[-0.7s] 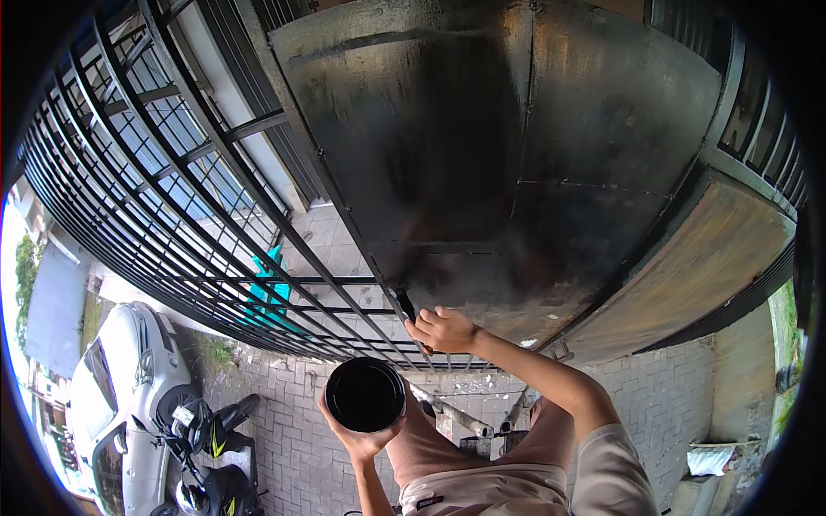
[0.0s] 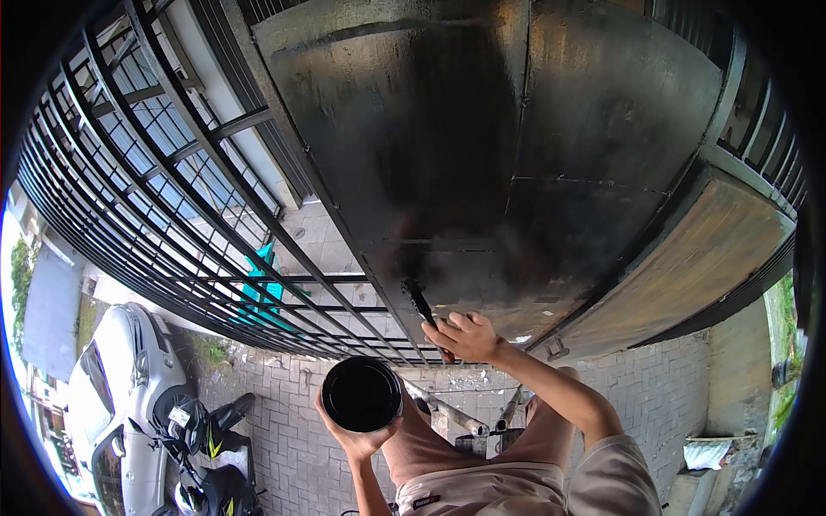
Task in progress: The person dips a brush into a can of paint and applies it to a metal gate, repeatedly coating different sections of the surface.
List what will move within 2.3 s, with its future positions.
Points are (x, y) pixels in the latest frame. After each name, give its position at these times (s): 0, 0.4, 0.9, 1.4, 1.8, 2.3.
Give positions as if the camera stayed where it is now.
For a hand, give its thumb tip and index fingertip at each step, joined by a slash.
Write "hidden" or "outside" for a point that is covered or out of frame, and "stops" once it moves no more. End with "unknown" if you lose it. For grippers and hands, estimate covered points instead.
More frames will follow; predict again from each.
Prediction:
round can of black paint: (361, 395) (360, 396) (358, 396) (356, 400) (368, 394) (391, 404)
paintbrush with black and orange handle: (426, 313) (427, 324) (427, 314) (423, 321) (437, 316) (490, 302)
left hand: (400, 418)/(334, 384) (399, 421)/(329, 386) (397, 419)/(329, 385) (396, 423)/(327, 390) (406, 419)/(340, 384) (428, 439)/(367, 381)
right hand: (435, 337)/(426, 321) (430, 345)/(430, 333) (434, 339)/(427, 322) (425, 339)/(427, 331) (442, 341)/(437, 325) (507, 312)/(494, 300)

